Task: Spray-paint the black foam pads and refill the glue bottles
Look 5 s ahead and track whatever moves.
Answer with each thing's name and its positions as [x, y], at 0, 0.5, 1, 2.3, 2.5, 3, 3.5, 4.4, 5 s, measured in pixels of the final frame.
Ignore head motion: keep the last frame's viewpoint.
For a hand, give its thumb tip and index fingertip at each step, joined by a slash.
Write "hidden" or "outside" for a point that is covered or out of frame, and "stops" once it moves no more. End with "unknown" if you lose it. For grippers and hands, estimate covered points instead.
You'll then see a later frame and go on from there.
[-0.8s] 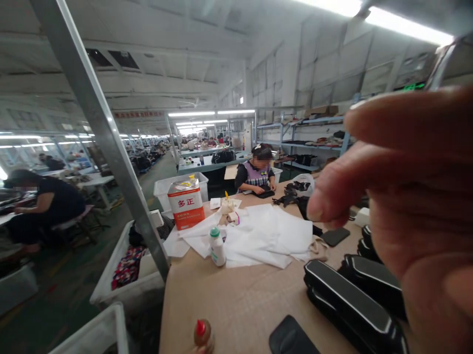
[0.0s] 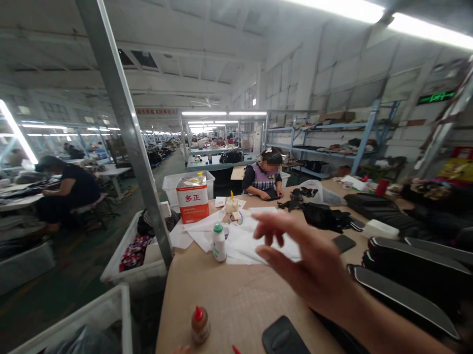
amber glue bottle: hidden hidden outside [199, 348] [199, 347] outside outside outside [200, 323]
red nozzle cap: [236, 349] [235, 347] [234, 344] [220, 304] [220, 303] [222, 312] [223, 304] [229, 285] [222, 269]

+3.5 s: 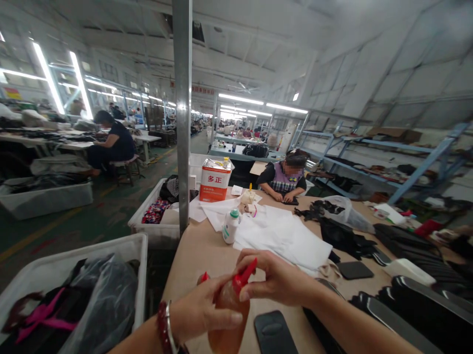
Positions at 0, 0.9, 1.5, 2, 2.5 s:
amber glue bottle: [228, 320] [238, 316] [231, 283] [236, 301] hidden
red nozzle cap: [244, 276] [246, 267] [238, 251] [243, 261] [237, 261]
left hand: [243, 324]/[252, 294] [248, 311]/[263, 284] [247, 276]/[244, 263] [250, 297]/[254, 264] unknown
right hand: [237, 299]/[237, 288] [251, 281]/[237, 279] [236, 245]/[241, 247] [240, 278]/[240, 272] [231, 277]/[239, 271]

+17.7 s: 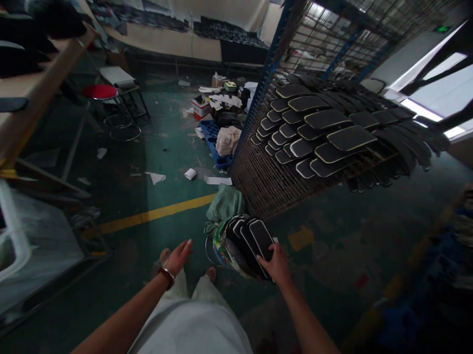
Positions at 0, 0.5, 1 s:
right hand: [261, 255]/[270, 250] [253, 259]/[262, 253] [245, 235]/[253, 230]

